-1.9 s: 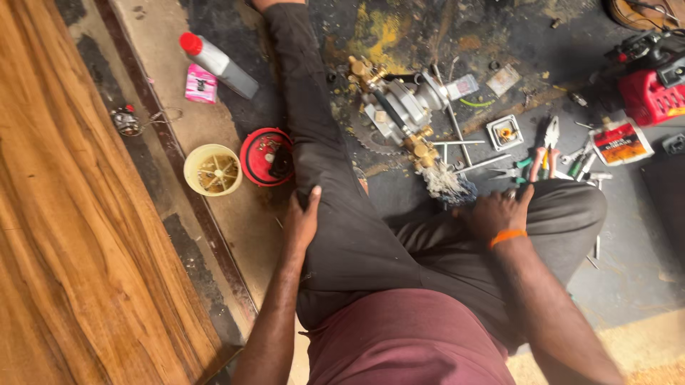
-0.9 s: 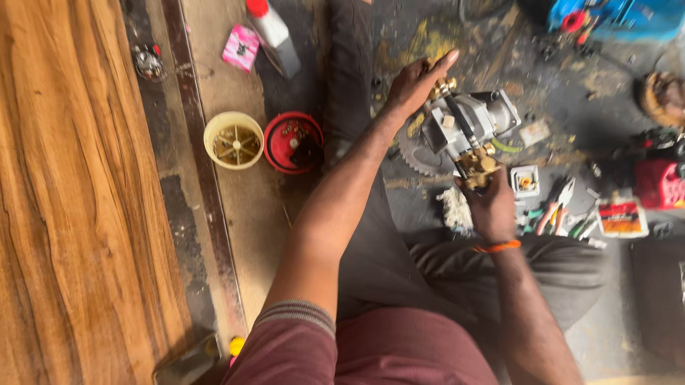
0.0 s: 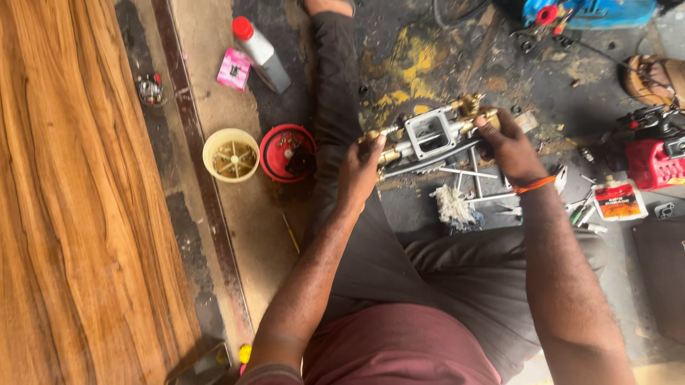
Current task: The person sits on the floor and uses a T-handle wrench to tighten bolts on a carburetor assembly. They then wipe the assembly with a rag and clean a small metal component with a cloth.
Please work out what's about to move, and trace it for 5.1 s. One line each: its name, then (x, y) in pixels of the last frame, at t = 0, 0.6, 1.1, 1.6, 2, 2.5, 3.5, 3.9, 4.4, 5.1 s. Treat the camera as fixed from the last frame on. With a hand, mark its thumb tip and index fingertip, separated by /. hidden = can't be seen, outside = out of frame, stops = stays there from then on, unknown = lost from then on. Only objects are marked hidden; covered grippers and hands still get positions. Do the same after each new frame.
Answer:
grey oil bottle with red cap: (262, 57) (262, 57) (262, 57) (262, 57) (281, 65) (239, 79) (528, 252) (534, 199) (565, 91) (540, 105)
left hand: (384, 139)/(375, 143) (342, 141)/(351, 138) (307, 176)/(304, 177) (265, 47)/(238, 11) (270, 77)/(264, 39) (240, 75)/(205, 52) (508, 250)/(510, 218) (519, 202)/(468, 190) (339, 234)/(309, 223) (351, 207)/(328, 200)
right hand: (479, 121)/(477, 113) (493, 146)/(498, 141) (460, 206)/(456, 192) (562, 231)/(590, 222) (573, 233)/(608, 227) (556, 226)/(592, 224) (490, 271)/(522, 225) (501, 218)/(544, 190) (553, 103)/(599, 86) (503, 168)/(546, 144)

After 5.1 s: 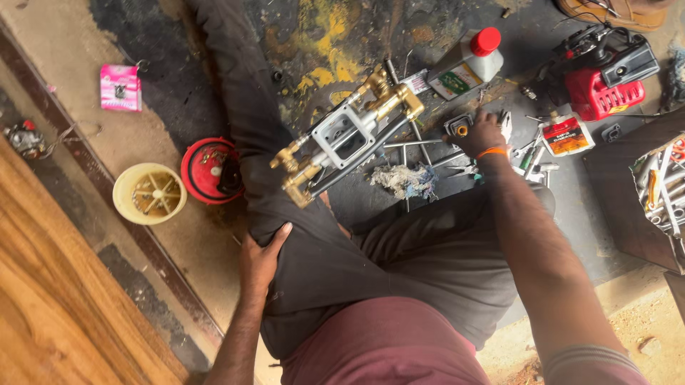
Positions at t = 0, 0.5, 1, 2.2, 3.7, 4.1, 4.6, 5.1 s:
square metal cover with orange center: (460, 128) (460, 132) (406, 205) (365, 231) (401, 236) (406, 227) (406, 230) (407, 233)
white and blue cotton rag: (405, 181) (405, 181) (405, 181) (405, 181) (442, 231) (466, 233) (444, 243) (450, 234)
left hand: (288, 227)/(265, 220) (356, 247)/(338, 223) (387, 170)/(429, 177) (337, 201)/(380, 192) (416, 210)/(421, 208) (421, 223)/(426, 223) (434, 229)/(431, 223) (437, 233)/(434, 229)
right hand: (446, 137)/(484, 105) (441, 147)/(470, 119) (416, 234)/(430, 191) (387, 205)/(380, 201) (453, 254)/(444, 225) (474, 235)/(474, 223) (451, 235)/(453, 233) (460, 225)/(462, 218)

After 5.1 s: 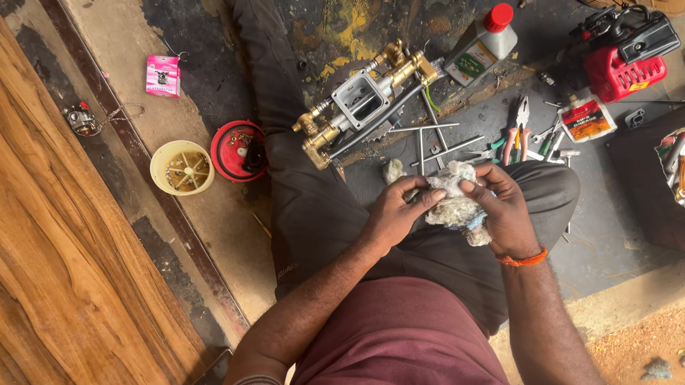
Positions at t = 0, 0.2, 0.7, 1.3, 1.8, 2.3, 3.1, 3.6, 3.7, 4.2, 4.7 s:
white and blue cotton rag: (458, 201) (457, 199) (444, 208) (452, 206) (447, 205) (424, 195) (422, 191) (416, 215) (424, 199) (417, 213) (416, 218)
left hand: (440, 192)/(438, 190) (431, 193)/(435, 184) (415, 183)/(433, 173) (414, 179)/(424, 178) (403, 164)/(428, 171) (393, 156)/(426, 155) (397, 168)/(423, 168) (397, 164)/(413, 153) (397, 164)/(416, 156) (398, 167)/(410, 153) (397, 161)/(412, 149)
right hand: (464, 183)/(466, 177) (471, 183)/(468, 161) (448, 198)/(446, 186) (463, 188)/(453, 171) (449, 195)/(457, 182) (421, 196)/(427, 171) (421, 203)/(417, 187) (427, 207)/(420, 189) (434, 196)/(433, 176) (421, 202)/(421, 189) (420, 195)/(421, 189)

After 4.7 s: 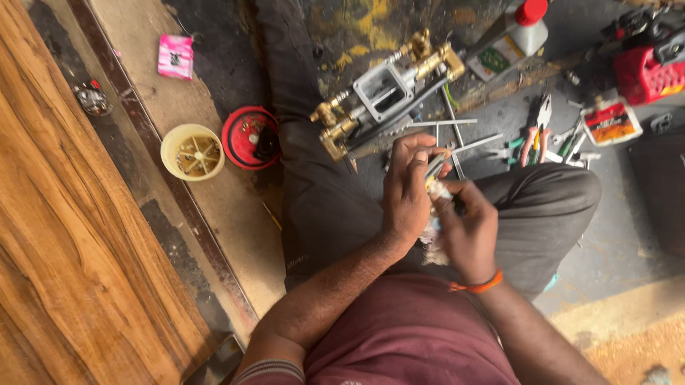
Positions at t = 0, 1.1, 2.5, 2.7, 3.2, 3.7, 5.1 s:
square metal cover with orange center: (433, 176) (440, 188) (431, 185) (433, 192) (423, 184) (428, 187) (422, 177)
white and blue cotton rag: (435, 216) (430, 237) (423, 227) (430, 218) (427, 212) (441, 198) (437, 192)
left hand: (417, 158)/(432, 146) (428, 165)/(462, 157) (419, 165)/(440, 152) (420, 163)/(440, 150) (406, 154)/(427, 141) (412, 155)/(445, 144) (400, 144)/(428, 143)
right hand: (438, 193)/(440, 187) (430, 214)/(438, 202) (426, 222)/(427, 207) (429, 228)/(426, 210) (432, 222)/(429, 202) (442, 183)/(446, 175) (440, 205)/(444, 192)

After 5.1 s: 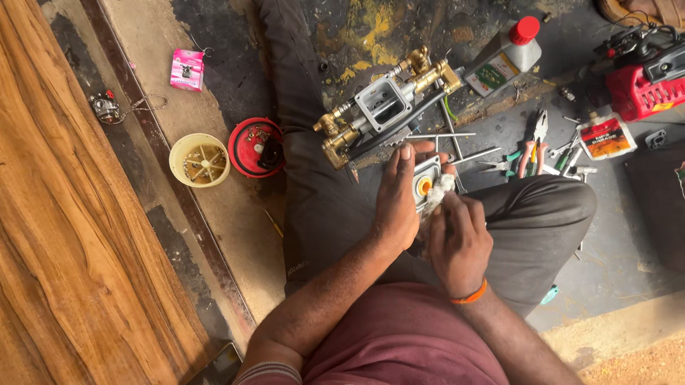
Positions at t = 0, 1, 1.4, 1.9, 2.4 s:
square metal cover with orange center: (425, 183) (425, 183) (427, 196) (421, 194) (417, 208)
white and blue cotton rag: (439, 197) (421, 223) (465, 224) (458, 231) (463, 226)
left hand: (404, 150)/(431, 150) (392, 153)/(430, 152) (456, 201)/(453, 191) (444, 191)/(447, 191) (431, 182)/(438, 188)
right hand: (441, 210)/(446, 197) (432, 224)/(440, 219) (471, 206)/(481, 192) (455, 210)/(459, 202) (455, 207)/(459, 194)

